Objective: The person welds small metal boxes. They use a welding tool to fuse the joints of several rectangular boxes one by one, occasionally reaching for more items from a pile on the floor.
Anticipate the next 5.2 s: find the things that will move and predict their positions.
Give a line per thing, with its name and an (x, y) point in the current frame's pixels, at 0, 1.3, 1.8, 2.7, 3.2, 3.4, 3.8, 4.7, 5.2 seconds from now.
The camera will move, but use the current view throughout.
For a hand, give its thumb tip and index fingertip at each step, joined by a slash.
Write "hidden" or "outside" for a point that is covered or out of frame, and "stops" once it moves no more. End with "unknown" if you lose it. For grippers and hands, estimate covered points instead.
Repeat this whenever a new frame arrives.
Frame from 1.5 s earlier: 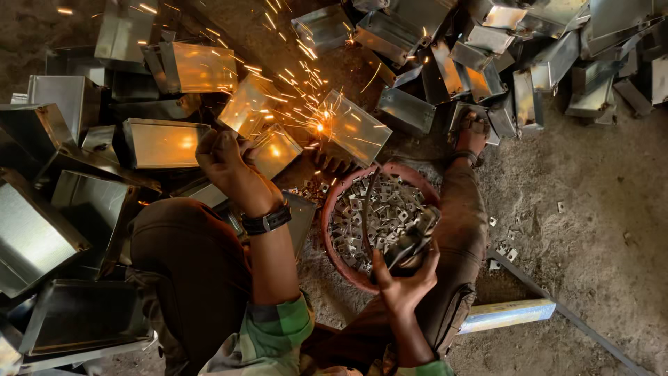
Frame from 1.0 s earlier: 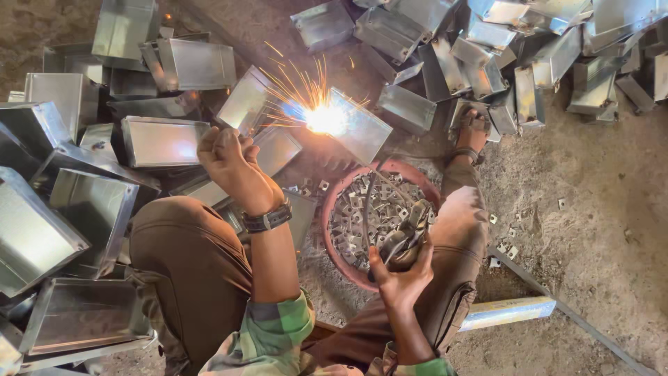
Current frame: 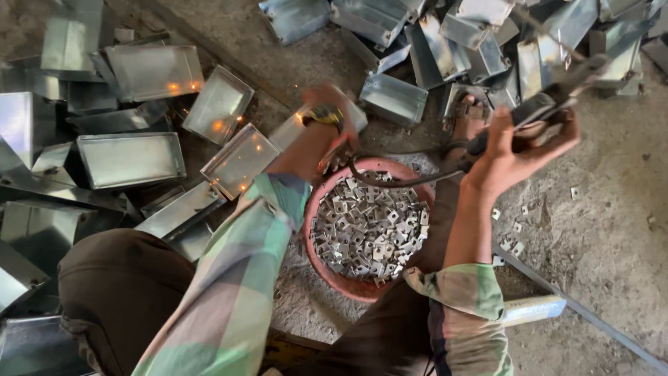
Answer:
welding electrode holder: (534, 109) (454, 131) (433, 138) (429, 140) (423, 142) (423, 140) (414, 138) stops
left hand: (361, 116)/(341, 92) (370, 246)/(367, 237) (264, 161)/(265, 162) (284, 110)/(279, 111) (281, 106)/(277, 109) (272, 107)/(270, 110) (273, 105)/(271, 109) (274, 108)/(273, 108) (275, 110)/(270, 107)
right hand: (499, 114)/(555, 109) (429, 139)/(482, 106) (404, 162)/(453, 124) (404, 161)/(450, 125) (398, 164)/(443, 123) (398, 164)/(442, 124) (388, 163)/(432, 125) (389, 165)/(431, 126) (393, 167)/(434, 126)

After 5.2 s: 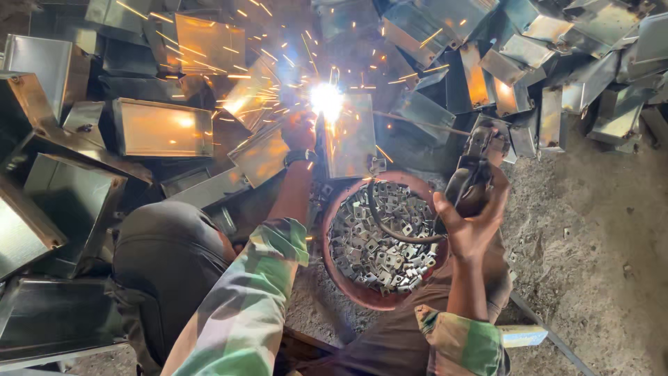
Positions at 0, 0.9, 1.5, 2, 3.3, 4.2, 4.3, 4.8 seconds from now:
welding electrode holder: (468, 173) (459, 176) (460, 175) (461, 177) (620, 303) (598, 282) (594, 280) (603, 290)
rectangular metal box: (350, 136) (350, 136) (350, 136) (350, 136) outside hidden hidden hidden
rectangular metal box: (299, 237) (299, 237) (299, 237) (299, 237) hidden (316, 245) (329, 234) (397, 180)
left hand: (311, 117)/(306, 113) (240, 94)/(231, 91) (226, 94)/(218, 88) (235, 97)/(226, 89) outside (280, 217)/(280, 213) (284, 205)/(287, 196) (358, 145)/(357, 140)
right hand: (439, 198)/(486, 166) (430, 198)/(481, 163) (434, 200)/(481, 164) (433, 199)/(479, 165) (601, 288)/(646, 312) (575, 270)/(618, 289) (577, 271)/(618, 288) (589, 278)/(630, 296)

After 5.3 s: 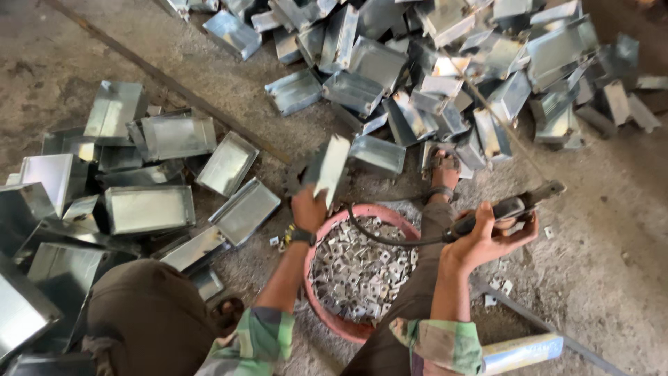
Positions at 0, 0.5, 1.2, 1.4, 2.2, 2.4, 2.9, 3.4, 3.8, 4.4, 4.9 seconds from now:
welding electrode holder: (505, 210) (483, 185) (460, 174) (455, 175) (418, 178) (409, 176) (402, 174) (395, 176) (393, 175) (390, 169) (379, 177)
rectangular metal box: (327, 170) (313, 175) stops
left hand: (322, 190)/(317, 196) (297, 199)/(305, 193) (333, 267)/(329, 247) (330, 264)/(331, 257) (281, 164)/(280, 160) (286, 163)/(280, 158) (286, 166)/(284, 169) (282, 164)/(281, 168) stops
right hand: (485, 206)/(528, 208) (462, 185)/(506, 181) (439, 179)/(481, 168) (435, 178)/(476, 167) (396, 190)/(435, 164) (392, 194)/(427, 163) (386, 197)/(417, 163) (378, 198)/(408, 164) (375, 201)/(403, 164) (373, 198)/(399, 160) (365, 204)/(393, 162)

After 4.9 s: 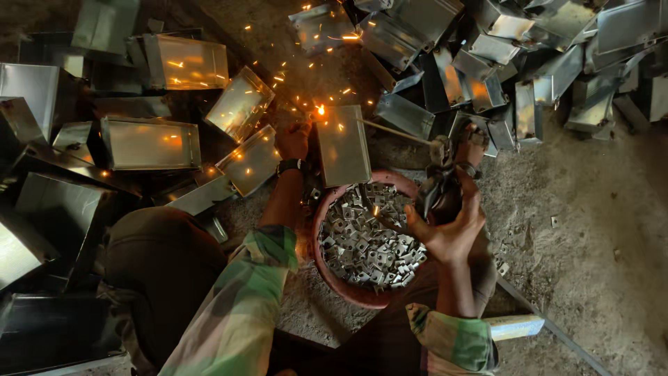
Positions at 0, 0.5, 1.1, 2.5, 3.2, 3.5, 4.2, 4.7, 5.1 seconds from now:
welding electrode holder: (437, 180) (425, 188) (417, 183) (498, 150) (506, 171) (481, 181) (477, 181) (466, 178) (461, 183)
rectangular metal box: (343, 145) (343, 145) (343, 145) (327, 137) (337, 146) stops
small metal tab with hole: (317, 112) (320, 114) hidden (303, 136) (362, 175) stops
small metal tab with hole: hidden hidden hidden hidden hidden hidden hidden (302, 171) (306, 149)
left hand: (308, 122)/(303, 126) (253, 116)/(241, 115) (243, 113)/(230, 109) (362, 161)/(371, 117) (291, 190)/(289, 193) (328, 247)/(326, 231) (331, 245)/(329, 234) (303, 174)/(296, 170) (319, 130)/(321, 125)
right hand: (412, 204)/(460, 168) (409, 209)/(451, 178) (401, 208)/(434, 170) (456, 163)/(525, 146) (469, 182)/(535, 171) (441, 193)/(511, 175) (438, 197)/(505, 178) (431, 195)/(493, 173) (428, 198)/(484, 177)

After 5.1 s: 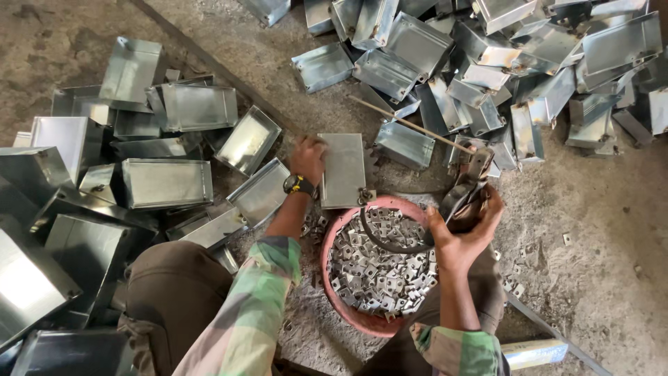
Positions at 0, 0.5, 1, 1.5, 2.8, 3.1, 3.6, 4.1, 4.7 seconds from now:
welding electrode holder: (462, 193) (452, 191) (438, 194) (435, 192) (426, 193) (426, 188) (423, 191) (408, 196) (407, 199)
small metal tab with hole: (312, 170) (315, 140) (309, 148) (313, 137) hidden hidden (320, 132) hidden hidden
left hand: (324, 151)/(325, 147) (322, 149)/(317, 138) (316, 146)/(310, 149) (310, 139)/(305, 143) (312, 148)/(307, 147) (311, 159)/(308, 160) (311, 138)/(306, 142) (266, 116)/(261, 115) (260, 116)/(255, 113)
right hand: (432, 210)/(485, 186) (422, 209)/(472, 185) (415, 214)/(455, 186) (413, 215)/(452, 185) (402, 212)/(441, 180) (400, 210)/(441, 178) (395, 210)/(437, 180) (388, 216)/(425, 179) (388, 216)/(423, 181)

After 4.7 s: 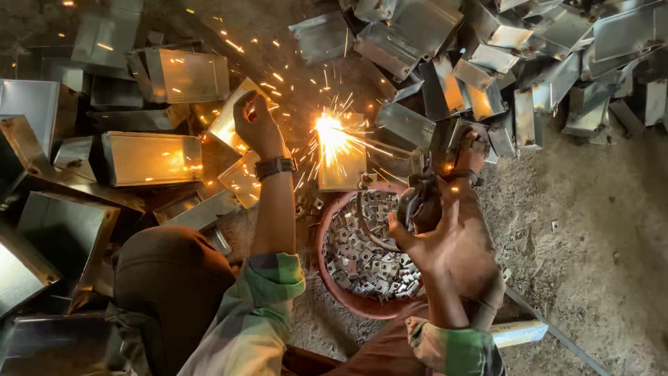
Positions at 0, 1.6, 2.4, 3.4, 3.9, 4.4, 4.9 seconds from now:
welding electrode holder: (417, 194) (558, 260) (541, 242) (533, 231) (536, 228) stops
rectangular metal box: (342, 153) (398, 84) hidden hidden hidden hidden hidden
rectangular metal box: (242, 179) (242, 179) (242, 179) (277, 178) (345, 156) stops
left hand: (260, 97)/(254, 94) (370, 75)/(394, 39) (257, 164)/(251, 159) (279, 186)/(276, 191) (316, 174)/(325, 167) (341, 218)/(331, 201) (365, 291)/(382, 280)
right hand: (396, 212)/(436, 177) (541, 247)/(585, 256) (525, 236)/(563, 241) (516, 229)/(552, 231) (519, 223)/(556, 225) (520, 223)/(559, 225) (525, 224)/(558, 228)

